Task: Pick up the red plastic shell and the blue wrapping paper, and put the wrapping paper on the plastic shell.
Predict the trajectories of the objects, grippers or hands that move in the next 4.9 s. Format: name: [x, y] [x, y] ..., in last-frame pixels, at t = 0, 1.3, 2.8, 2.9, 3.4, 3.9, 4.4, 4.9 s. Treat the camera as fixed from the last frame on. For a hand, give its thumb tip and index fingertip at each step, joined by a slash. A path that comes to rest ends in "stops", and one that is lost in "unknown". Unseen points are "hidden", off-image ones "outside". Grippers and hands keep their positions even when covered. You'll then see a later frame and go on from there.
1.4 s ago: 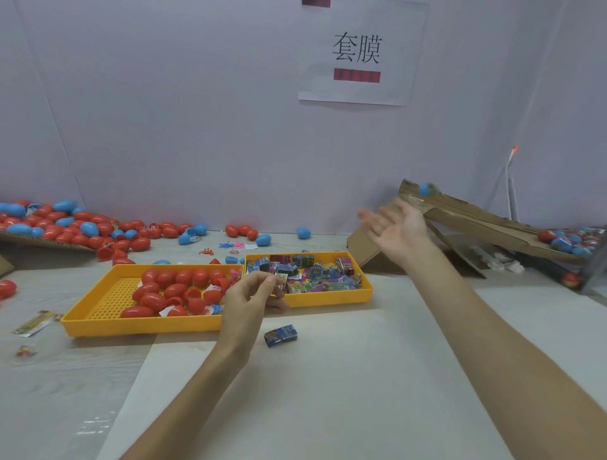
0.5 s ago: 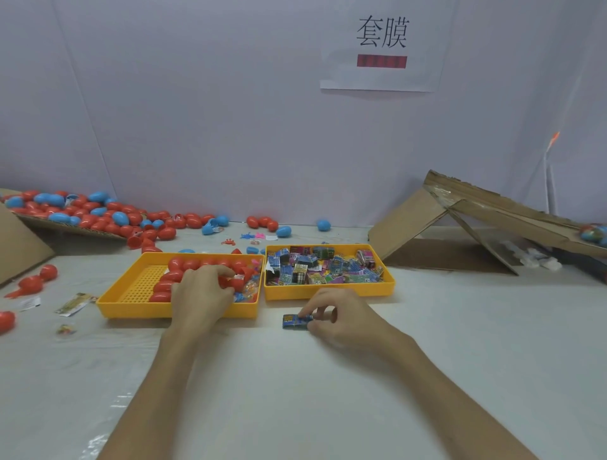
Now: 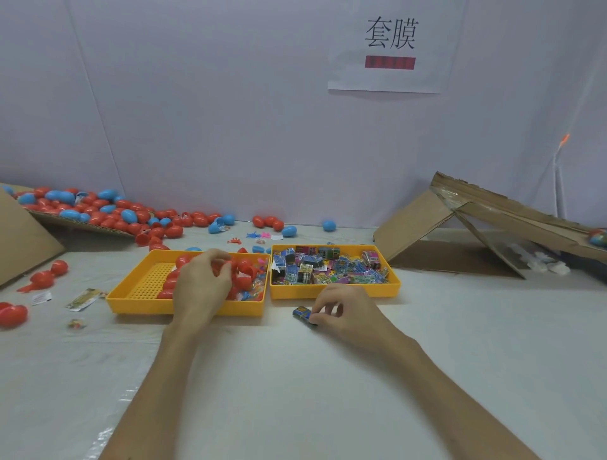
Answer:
red plastic egg: hidden [274, 262] [298, 312] [295, 312] [296, 315] [295, 317] [292, 313] [301, 303]
blue wrapper sleeve: [304, 314] [308, 312] [319, 319] [321, 319] [321, 326] [326, 328] [345, 314] [332, 305]
small stack of wrapper sleeves: [304, 317] [307, 315] [319, 323] [319, 323] [317, 329] stops
left hand: [227, 260]/[227, 251] [281, 263]/[293, 251] [311, 313]/[324, 299] [315, 315]/[328, 301] [315, 323]/[324, 314] [317, 325]/[321, 314] [317, 323]/[319, 297] [326, 303]/[330, 312]
right hand: [309, 317]/[312, 318] [318, 318]/[309, 318] [335, 319]/[330, 316] [334, 318]/[330, 315] [333, 326]/[330, 326] [343, 333]/[342, 332] [354, 308]/[354, 301] [325, 296]/[324, 286]

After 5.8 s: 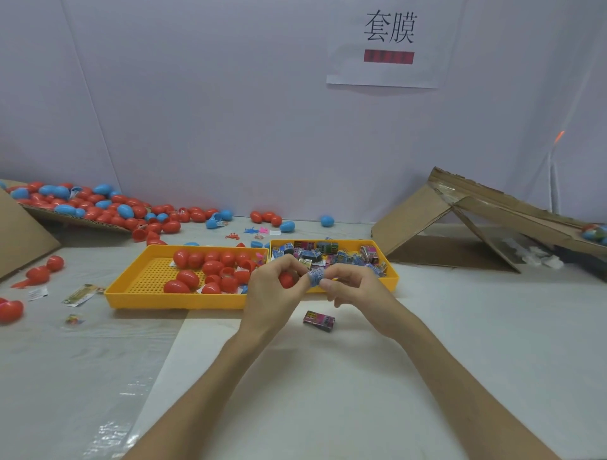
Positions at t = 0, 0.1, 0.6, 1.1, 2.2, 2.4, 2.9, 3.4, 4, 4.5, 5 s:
red plastic egg: [286, 280] [286, 280] [294, 286] [300, 290] [325, 303] [333, 309] [306, 268] [306, 268] [311, 278] stops
blue wrapper sleeve: [317, 276] [316, 276] [318, 279] [325, 282] [339, 263] [349, 256] [332, 265] [323, 266] [322, 275] stops
left hand: [310, 274]/[308, 277] [309, 273]/[304, 278] [320, 284]/[316, 279] [327, 282]/[318, 302] [331, 292]/[339, 266] [341, 302]/[342, 256] [307, 264]/[309, 247] [312, 271]/[305, 248] [319, 287]/[315, 264] [320, 288]/[318, 270] [316, 272]/[320, 266]
right hand: [318, 283]/[318, 283] [322, 279]/[320, 280] [317, 291]/[320, 279] [328, 276]/[337, 282] [345, 258]/[341, 255] [354, 253]/[349, 251] [343, 268]/[336, 257] [337, 275]/[325, 263] [325, 275]/[334, 271] [322, 283]/[318, 271] [323, 276]/[323, 271]

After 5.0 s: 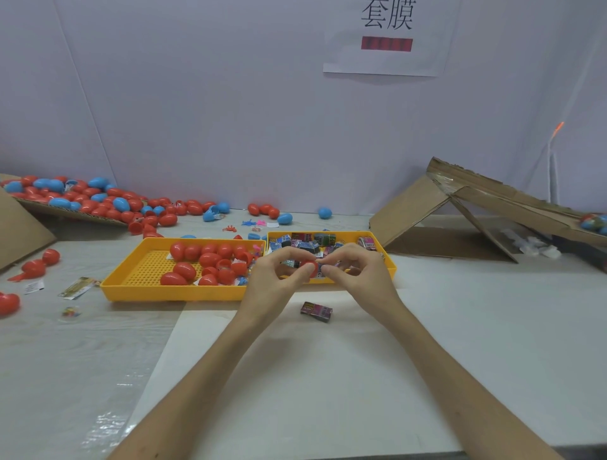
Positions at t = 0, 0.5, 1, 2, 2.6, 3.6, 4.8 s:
left hand: [313, 263]/[317, 257] [312, 266]/[315, 260] [312, 270]/[314, 262] [308, 261]/[311, 256] [306, 252]/[314, 259] [305, 263]/[310, 248] [323, 277]/[321, 255]
right hand: [320, 266]/[319, 262] [317, 271]/[319, 267] [315, 274]/[317, 271] [315, 265]/[319, 240] [309, 276]/[314, 243] [315, 265]/[315, 252] [325, 259]/[322, 260]

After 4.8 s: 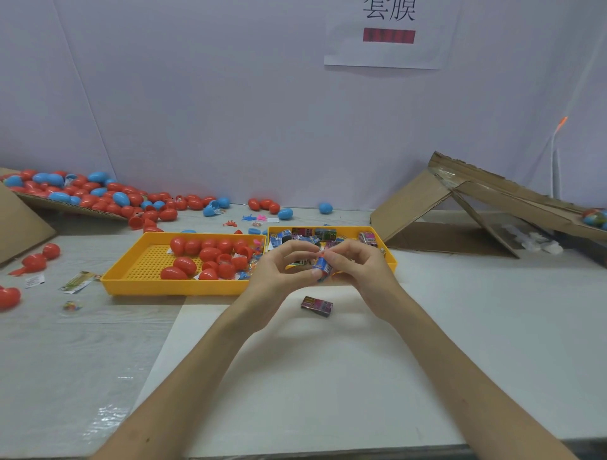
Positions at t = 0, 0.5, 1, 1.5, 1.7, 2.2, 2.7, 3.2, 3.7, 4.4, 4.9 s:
red plastic egg: [322, 265] [324, 267] [323, 269] [322, 260] [321, 261] [314, 253] [313, 254] [316, 257] [313, 255] [317, 257] [335, 240]
blue wrapper sleeve: [322, 267] [324, 270] [322, 272] [323, 259] [327, 260] [317, 253] [316, 253] [319, 256] [316, 254] [317, 256] [340, 242]
left hand: [324, 272]/[322, 249] [327, 276]/[324, 253] [327, 283]/[325, 254] [321, 261]/[317, 244] [319, 260]/[322, 246] [305, 247]/[314, 252] [306, 248]/[320, 242] [307, 251]/[322, 239] [303, 250]/[323, 245] [310, 252]/[323, 242] [305, 278]/[322, 273]
right hand: [325, 254]/[322, 255] [325, 256]/[325, 260] [323, 258]/[325, 263] [327, 254]/[322, 253] [331, 250]/[328, 257] [322, 254]/[322, 244] [326, 252]/[325, 247] [329, 257]/[328, 252] [325, 253]/[323, 246] [324, 250]/[324, 248] [344, 242]/[348, 237]

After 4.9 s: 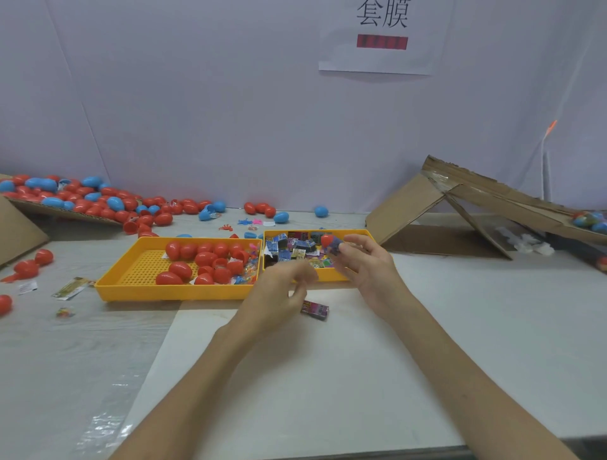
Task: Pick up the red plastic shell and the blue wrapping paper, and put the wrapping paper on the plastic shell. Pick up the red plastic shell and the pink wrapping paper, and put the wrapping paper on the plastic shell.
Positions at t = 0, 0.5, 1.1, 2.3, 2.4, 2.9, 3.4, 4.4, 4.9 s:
red plastic egg: [330, 244] [430, 146] hidden hidden hidden hidden hidden hidden hidden
blue wrapper sleeve: [335, 246] [435, 145] hidden hidden hidden hidden hidden hidden hidden
pink wrapper sleeve: [316, 309] [317, 307] [316, 307] [321, 309] [332, 305] [339, 279] [336, 278] [328, 287] [319, 280]
red plastic egg: [180, 270] [180, 270] [180, 270] [180, 270] [180, 270] [180, 270] [219, 276] [300, 289] [294, 283]
left hand: [301, 282]/[318, 277] [314, 305]/[327, 301] [303, 306]/[319, 274] [304, 306]/[319, 288] [302, 306]/[319, 289] [261, 250]/[270, 242] [196, 251]/[186, 242] [331, 289]/[331, 292] [325, 284]/[316, 290]
right hand: [339, 246]/[343, 241] [412, 157]/[399, 167] [331, 309]/[308, 305] [328, 313]/[330, 311] [339, 302]/[337, 302] [341, 279]/[338, 274] [338, 278]/[336, 271] [327, 290]/[326, 272] [327, 280]/[336, 277]

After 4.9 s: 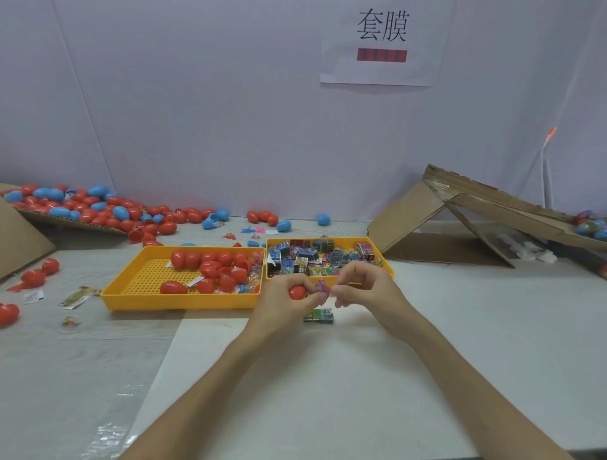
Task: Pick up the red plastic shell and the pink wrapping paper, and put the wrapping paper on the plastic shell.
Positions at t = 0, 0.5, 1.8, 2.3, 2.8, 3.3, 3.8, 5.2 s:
pink wrapper sleeve: [322, 289] [330, 285] [338, 274] [337, 277] [334, 282] [325, 291] stops
red plastic egg: [298, 292] [307, 296] [327, 289] [325, 287] [323, 287] stops
left hand: [328, 293]/[320, 298] [333, 298]/[333, 294] [324, 278]/[331, 275] [322, 278]/[331, 277] [319, 274]/[328, 280] [317, 274]/[326, 284] [321, 284]/[331, 281] [319, 284]/[323, 285]
right hand: [330, 289]/[339, 286] [330, 290]/[332, 284] [342, 273]/[342, 261] [340, 273]/[338, 262] [337, 279]/[336, 262] [326, 290]/[328, 283] [330, 287]/[332, 284] [322, 297]/[320, 279]

